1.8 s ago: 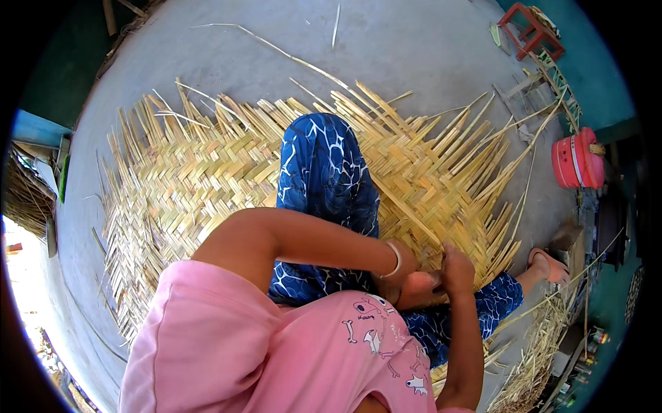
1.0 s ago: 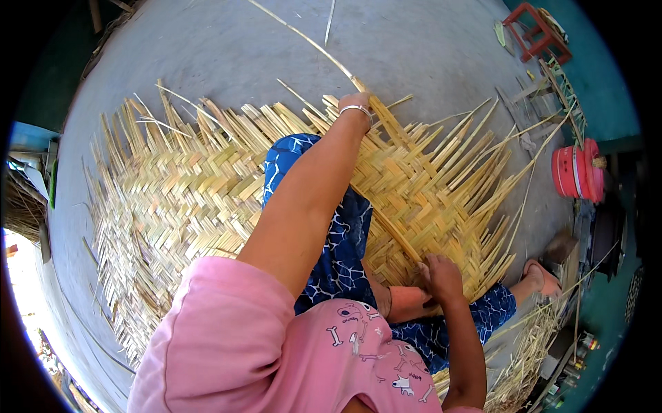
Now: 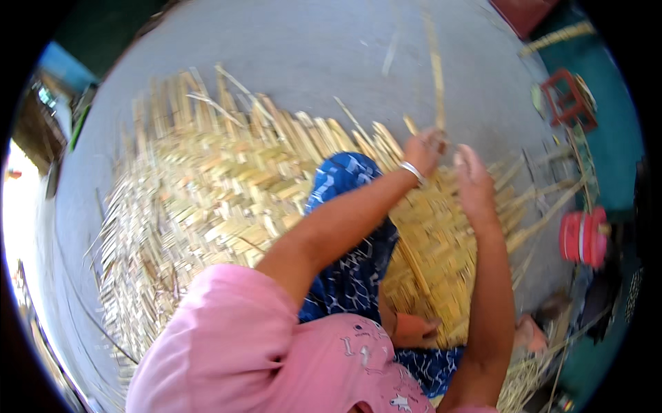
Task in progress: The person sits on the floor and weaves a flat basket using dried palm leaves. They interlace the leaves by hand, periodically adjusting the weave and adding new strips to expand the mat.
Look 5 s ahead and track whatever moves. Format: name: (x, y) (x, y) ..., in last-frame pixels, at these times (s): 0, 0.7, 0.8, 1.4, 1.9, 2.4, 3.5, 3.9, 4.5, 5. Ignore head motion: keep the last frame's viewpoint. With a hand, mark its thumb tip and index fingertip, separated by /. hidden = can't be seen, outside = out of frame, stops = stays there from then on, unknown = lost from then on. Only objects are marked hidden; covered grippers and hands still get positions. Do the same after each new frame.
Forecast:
long dried palm leaf strip: (438, 88) (493, 98) (490, 97) (499, 119) (508, 137) (511, 150) (441, 131) (467, 173) (471, 233) (463, 258)
left hand: (439, 139)/(442, 134) (461, 153)/(458, 159) (458, 152)/(456, 158) (466, 169)/(465, 179) (464, 169)/(463, 180) (451, 154)/(451, 163) (436, 135)/(435, 139) (452, 175)/(454, 173) (442, 249)/(437, 245) (433, 271)/(427, 267)
right hand: (460, 157)/(462, 147) (483, 116)/(470, 120) (479, 116)/(466, 120) (490, 141)/(483, 144) (495, 137)/(481, 137) (495, 150)/(482, 147) (450, 161)/(430, 166) (442, 225)/(428, 221) (424, 279)/(419, 279) (416, 300)/(416, 303)

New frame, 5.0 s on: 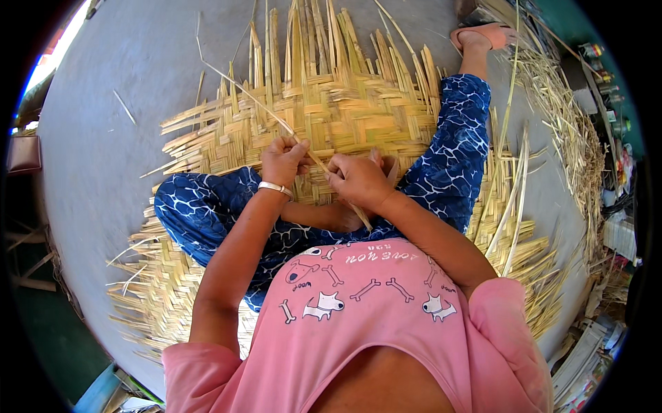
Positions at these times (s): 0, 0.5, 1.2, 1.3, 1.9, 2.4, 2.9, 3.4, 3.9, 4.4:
long dried palm leaf strip: (273, 116) (314, 95) (292, 103) (290, 105) (289, 109) (293, 104) (291, 103) (294, 110) stops
left hand: (305, 140)/(299, 145) (332, 128)/(332, 130) (318, 122)/(325, 116) (321, 125)/(327, 118) (320, 130)/(327, 124) (326, 132)/(331, 125) (322, 128)/(328, 122) (319, 130)/(327, 123) (320, 127)/(325, 122) (315, 123)/(316, 126)
right hand: (328, 173)/(336, 172) (343, 156)/(342, 154) (338, 145)/(342, 148) (340, 147)/(345, 147) (338, 149)/(343, 145) (337, 146)/(343, 146) (341, 141)/(345, 137) (337, 146)/(341, 143) (335, 140)/(337, 139) (336, 138)/(335, 136)

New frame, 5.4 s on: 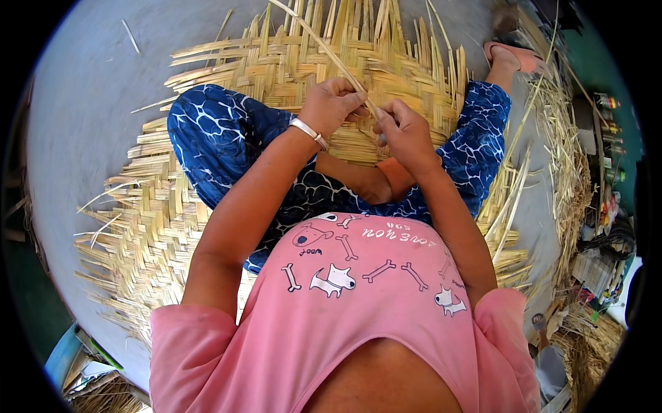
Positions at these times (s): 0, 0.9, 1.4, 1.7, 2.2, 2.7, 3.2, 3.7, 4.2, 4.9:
long dried palm leaf strip: (341, 67) (340, 59) (346, 63) (349, 64) (386, 71) (340, 60) (350, 62) (320, 61) (291, 78) (278, 61)
left hand: (363, 92)/(365, 92) (362, 95)/(364, 100) (366, 100)/(370, 106) (360, 98)/(364, 105) (378, 119)/(381, 124) (368, 104)/(364, 108) (368, 103)/(370, 107) (317, 71)/(332, 86) (287, 80)/(300, 89) (300, 85)/(311, 84)
right hand: (379, 113)/(380, 115) (375, 126)/(379, 125) (378, 118)/(374, 126) (370, 121)/(373, 123) (382, 104)/(377, 104) (377, 121)/(382, 120) (375, 112)/(381, 117) (342, 122)/(351, 121) (341, 158)/(347, 151) (326, 102)/(333, 101)

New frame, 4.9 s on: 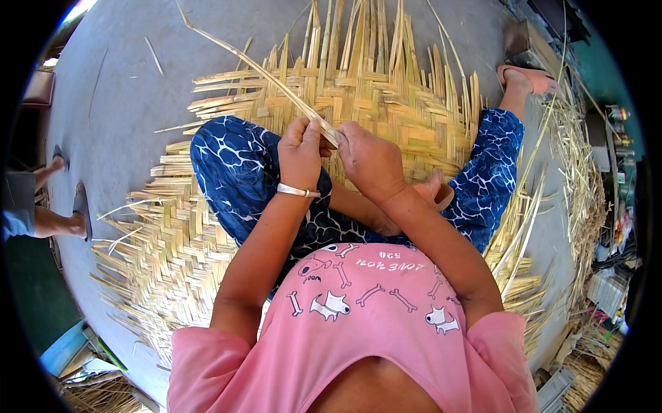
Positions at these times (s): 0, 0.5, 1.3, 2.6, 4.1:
long dried palm leaf strip: (293, 97) (285, 106) (298, 122) (284, 140) (270, 132)
left hand: (314, 121)/(325, 119) (293, 117)/(308, 125) (295, 129)/(311, 139) (286, 153)/(301, 169) (259, 126)/(273, 134)
right hand: (339, 139)/(346, 137) (331, 150)/(347, 153) (358, 173)/(369, 171) (400, 206)/(407, 207) (433, 207)/(436, 206)

